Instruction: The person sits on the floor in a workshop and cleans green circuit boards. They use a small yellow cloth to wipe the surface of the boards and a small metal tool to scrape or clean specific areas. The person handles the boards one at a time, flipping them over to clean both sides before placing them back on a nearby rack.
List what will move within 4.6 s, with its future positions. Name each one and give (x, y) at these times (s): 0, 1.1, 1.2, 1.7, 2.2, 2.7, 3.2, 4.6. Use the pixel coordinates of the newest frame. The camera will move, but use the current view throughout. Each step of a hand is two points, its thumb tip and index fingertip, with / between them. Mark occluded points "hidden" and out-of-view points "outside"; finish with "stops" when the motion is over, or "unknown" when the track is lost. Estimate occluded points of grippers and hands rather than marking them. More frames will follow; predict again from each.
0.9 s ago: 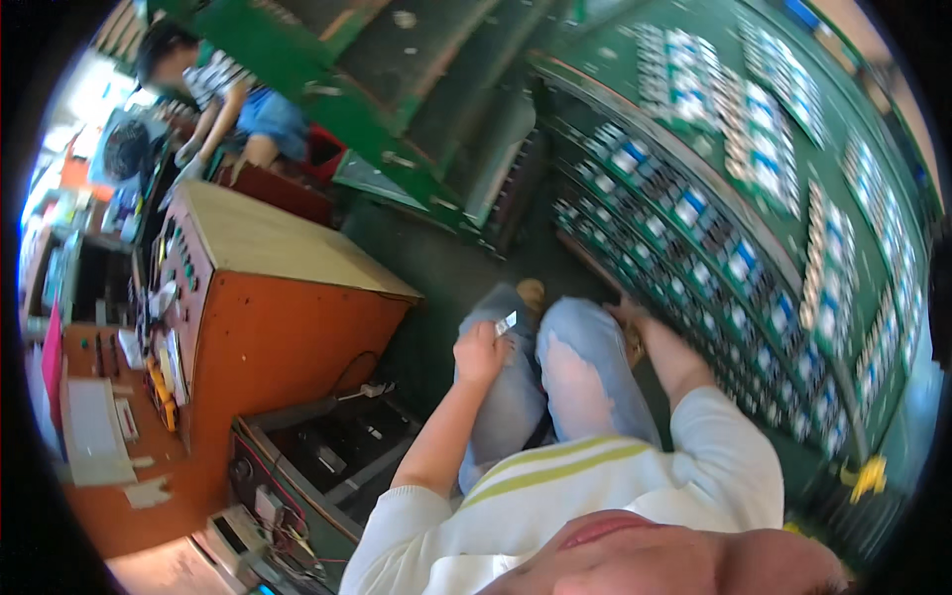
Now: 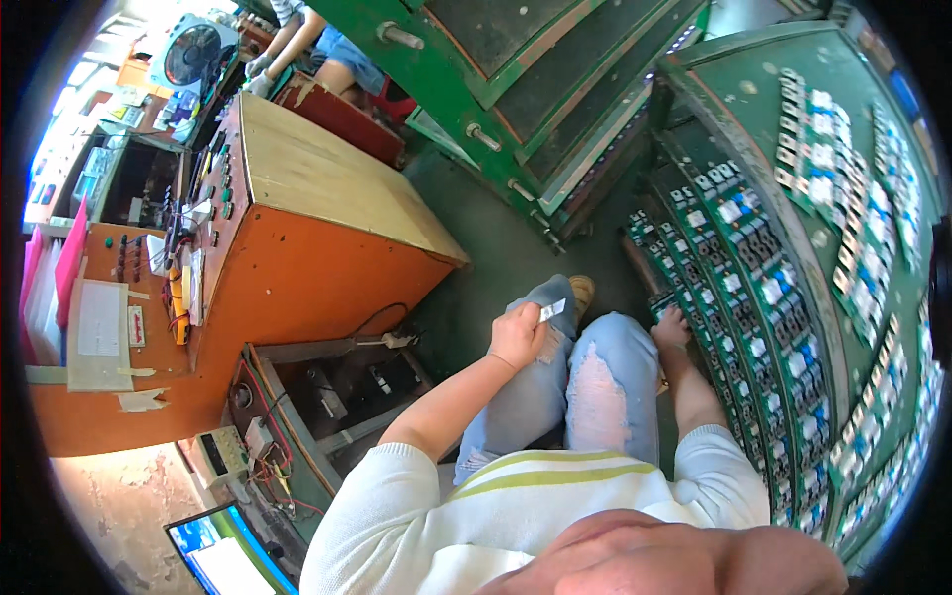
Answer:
small metal scraper blade: (550, 311) (525, 289) (523, 290) (520, 293) (520, 293) (515, 293) (522, 300) (540, 296)
green circuit board: (665, 305) (781, 487) (820, 521) (861, 538) (872, 502) (867, 517) (860, 530) (860, 530)
left hand: (540, 319)/(535, 317) (520, 305)/(512, 305) (516, 306)/(509, 306) (514, 309)/(506, 310) (513, 310)/(505, 310) (513, 307)/(504, 308) (516, 313)/(506, 316) (538, 309)/(530, 308)
right hand: (658, 328)/(671, 311) (770, 562)/(787, 524) (782, 593)/(812, 561) unknown

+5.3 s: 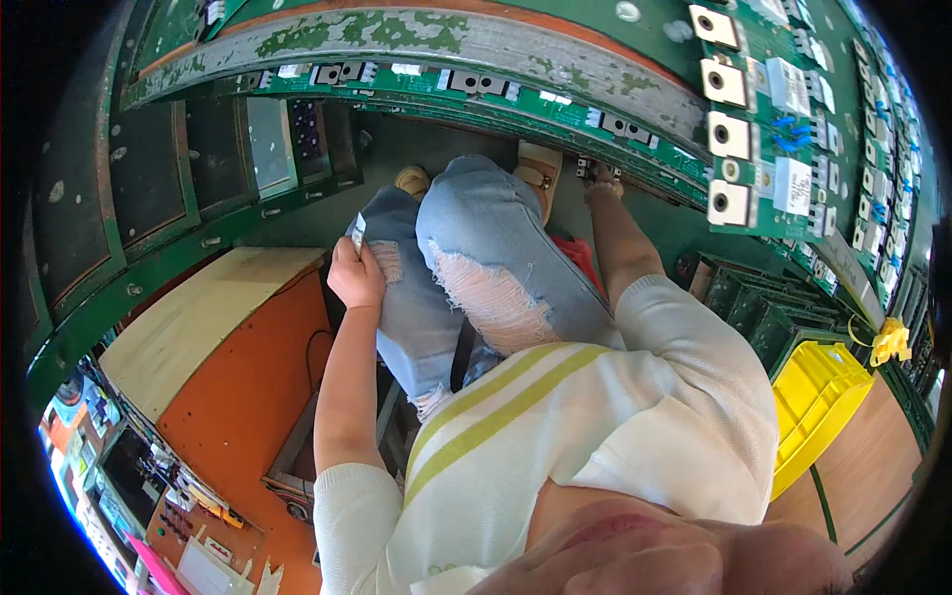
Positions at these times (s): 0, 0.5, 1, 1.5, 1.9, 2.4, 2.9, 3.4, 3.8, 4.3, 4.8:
small metal scraper blade: (357, 232) (418, 157) (320, 276) (271, 299) (303, 314) (359, 487) (414, 488) (370, 485) (493, 414) (824, 355) (649, 443)
green circuit board: (592, 168) (643, 201) (708, 283) (800, 268) (880, 171) (457, 497) (450, 512) (353, 508) (400, 473) (586, 439) (464, 441)
left hand: (363, 241)/(357, 249) (421, 179)/(412, 182) (329, 263)/(351, 261) (284, 281)/(308, 278) (347, 293)/(361, 292) (398, 526)/(387, 444) (337, 529)/(393, 441) (311, 529)/(348, 435) (322, 516)/(380, 397) (420, 519)/(713, 309) (241, 502)/(621, 230)
right hand: (600, 163)/(606, 173) (641, 219)/(651, 221) (721, 300)/(738, 286) (836, 339)/(842, 301) (878, 241)/(866, 193) (548, 500)/(564, 475) (541, 512)/(571, 491) (465, 495)/(442, 532) (497, 437)/(451, 409) (839, 356)/(834, 335) (629, 447)/(666, 427)

